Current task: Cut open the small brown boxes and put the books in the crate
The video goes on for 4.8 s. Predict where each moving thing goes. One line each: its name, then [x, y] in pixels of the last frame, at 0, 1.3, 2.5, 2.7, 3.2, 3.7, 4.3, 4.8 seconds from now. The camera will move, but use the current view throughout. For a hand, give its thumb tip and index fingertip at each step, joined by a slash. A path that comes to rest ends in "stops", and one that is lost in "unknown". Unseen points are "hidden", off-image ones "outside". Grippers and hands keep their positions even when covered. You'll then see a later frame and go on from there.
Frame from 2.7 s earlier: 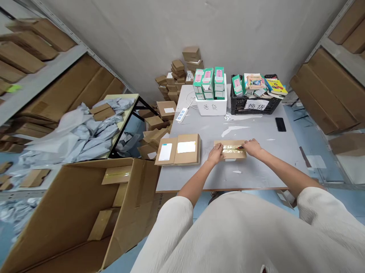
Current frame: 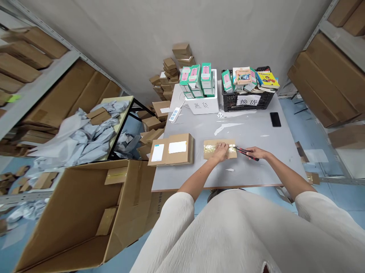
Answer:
red and black utility knife: [248, 154] [247, 150] [249, 143] [242, 141] [225, 139] [233, 142] [230, 133] [233, 136]
left hand: [227, 158]/[229, 149] [230, 147]/[229, 138] [230, 145]/[229, 138] [227, 146]/[225, 139] [220, 155]/[218, 146] [216, 148]/[216, 144] [228, 152]/[222, 142] [220, 157]/[221, 140]
right hand: [244, 154]/[242, 153] [247, 151]/[243, 148] [251, 146]/[249, 141] [242, 144]/[241, 140] [226, 142]/[225, 141] [233, 144]/[233, 143] [230, 137]/[230, 136] [233, 138]/[233, 138]

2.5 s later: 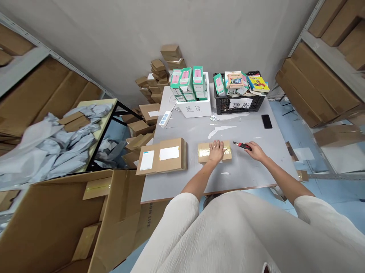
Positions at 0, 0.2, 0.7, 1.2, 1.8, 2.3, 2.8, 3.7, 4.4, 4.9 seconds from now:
red and black utility knife: [244, 146] [237, 144] [219, 143] [228, 145] [224, 137] [228, 140] [233, 150] [235, 145] [233, 145] [238, 152]
left hand: [225, 149]/[223, 142] [221, 150]/[220, 143] [215, 160]/[213, 151] [211, 152]/[210, 149] [224, 156]/[216, 146] [215, 162]/[216, 144] [217, 157]/[218, 148] [218, 158]/[220, 149] stops
right hand: [246, 149]/[243, 144] [237, 148]/[235, 144] [220, 146]/[219, 145] [228, 148]/[228, 146] [224, 141]/[224, 139] [228, 142]/[228, 142] [230, 148]/[230, 149] [238, 144]/[236, 145] [234, 146]/[234, 147] [235, 153]/[234, 154]

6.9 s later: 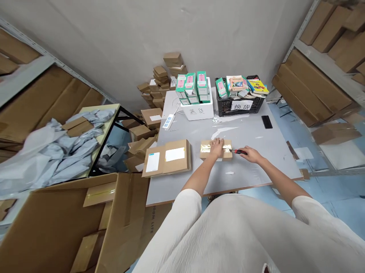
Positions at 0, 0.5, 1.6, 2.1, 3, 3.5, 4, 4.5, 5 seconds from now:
red and black utility knife: [240, 152] [239, 151] [240, 148] [244, 145] stops
left hand: [223, 150]/[224, 141] [223, 148]/[224, 141] [223, 148]/[223, 141] [223, 149]/[221, 142] [210, 156]/[210, 148] [208, 155]/[201, 145] [209, 156]/[206, 149] [209, 157]/[208, 154] [207, 159]/[208, 160]
right hand: [241, 154]/[238, 150] [241, 154]/[237, 150] [242, 149]/[240, 145] [245, 151]/[245, 148] [241, 147]/[241, 143] [227, 147]/[223, 144] [227, 135]/[225, 135] [226, 136]/[225, 134] [227, 142]/[225, 142]

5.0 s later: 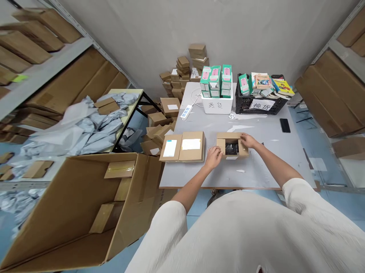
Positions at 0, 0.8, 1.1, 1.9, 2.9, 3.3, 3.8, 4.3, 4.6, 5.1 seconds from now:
small taped brown cardboard box: [232, 146] [232, 153] [230, 153] [228, 150] [223, 146] [222, 142] [223, 142] [224, 146] [229, 145] [234, 146]
black book with 365 on its cover: [232, 148] [232, 148] [232, 148] [232, 148] [219, 149] [225, 148] [226, 146] [222, 147] [230, 142] [232, 140]
translucent white plastic wrap: hidden hidden hidden hidden hidden hidden hidden [231, 136] [239, 133] [237, 136]
left hand: [221, 152]/[222, 154] [223, 161]/[228, 150] [219, 160]/[217, 145] [220, 160]/[222, 139] [221, 161]/[221, 138] [221, 161]/[220, 139] [221, 161]/[219, 139] [220, 161]/[219, 138] [222, 157]/[220, 136] [217, 132]/[219, 138]
right hand: [242, 140]/[239, 139] [236, 147]/[238, 137] [238, 147]/[239, 137] [254, 144]/[253, 136] [228, 148]/[223, 147] [222, 151]/[220, 149] [223, 150]/[222, 150] [235, 149]/[231, 147] [242, 142]/[239, 142] [246, 141]/[239, 137]

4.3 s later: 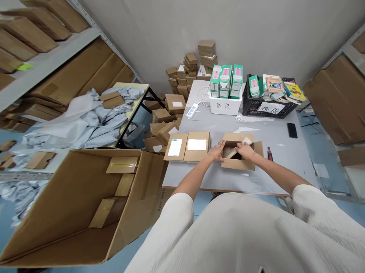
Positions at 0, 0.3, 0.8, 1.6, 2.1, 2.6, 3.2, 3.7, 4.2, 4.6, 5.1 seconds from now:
small taped brown cardboard box: [238, 152] [243, 151] [259, 157] [274, 173] stops
black book with 365 on its cover: [233, 152] [242, 146] [242, 142] [237, 146] [237, 143] [233, 143] [225, 141] [229, 141] [239, 146] [238, 149] [236, 141]
translucent white plastic wrap: [246, 142] [263, 143] [287, 158] [287, 186] [286, 186] [269, 155] [253, 154] [278, 170] stops
left hand: [226, 163]/[226, 140] [228, 159]/[227, 138] [226, 135]/[227, 140] [234, 146]/[228, 140] [235, 144]/[228, 136] [228, 143]/[223, 137] [220, 141]/[216, 136] [224, 140]/[219, 135] [228, 138]/[222, 128] [234, 141]/[230, 140] [228, 135]/[225, 135]
right hand: [242, 152]/[237, 150] [250, 146]/[247, 146] [255, 146]/[249, 141] [255, 144]/[251, 141] [246, 145]/[245, 139] [253, 139]/[249, 139] [249, 145]/[244, 144] [241, 142]/[238, 144] [245, 142]/[246, 142] [246, 137]/[247, 131] [241, 146]/[239, 142]

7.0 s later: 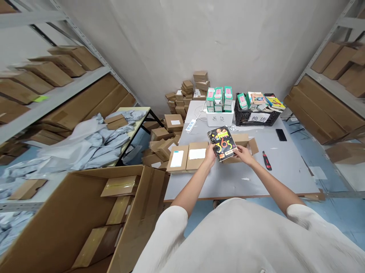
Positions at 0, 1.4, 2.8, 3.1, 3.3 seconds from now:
black book with 365 on its cover: [222, 143] [275, 115] [270, 100] stops
left hand: [217, 143]/[217, 142] [272, 124]/[267, 118] [270, 112]/[271, 103] stops
right hand: [232, 149]/[231, 147] [284, 122]/[279, 122] [274, 108]/[273, 105] stops

